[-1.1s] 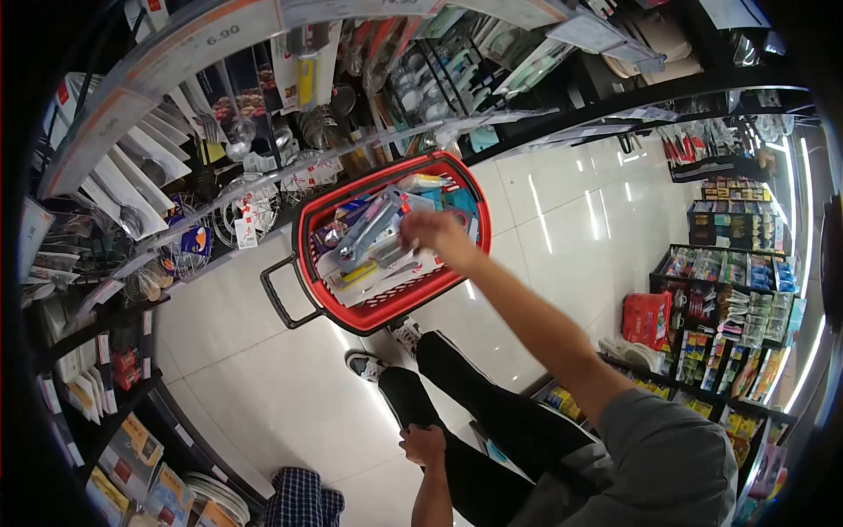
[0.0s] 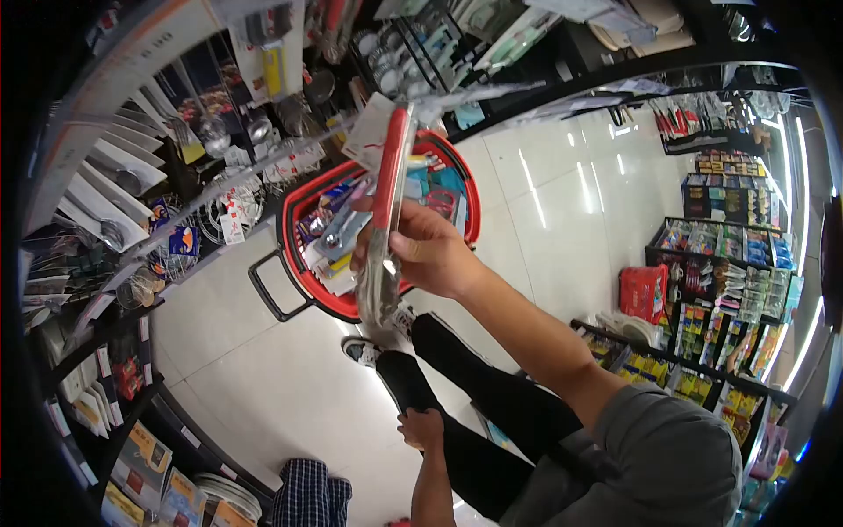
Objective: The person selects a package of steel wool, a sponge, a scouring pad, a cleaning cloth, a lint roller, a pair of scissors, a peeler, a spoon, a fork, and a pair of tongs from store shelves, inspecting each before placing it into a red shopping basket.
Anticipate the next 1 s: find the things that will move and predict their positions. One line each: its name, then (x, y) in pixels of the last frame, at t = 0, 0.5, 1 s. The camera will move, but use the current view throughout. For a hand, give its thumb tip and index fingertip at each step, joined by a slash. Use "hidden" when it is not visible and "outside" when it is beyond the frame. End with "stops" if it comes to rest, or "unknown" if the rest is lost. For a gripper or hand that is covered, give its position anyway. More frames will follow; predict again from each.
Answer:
packaged metal tongs with red handles: (386, 217) (394, 272) (337, 206)
right hand: (392, 239)/(356, 205) (406, 266)/(382, 263) (350, 232)/(344, 229)

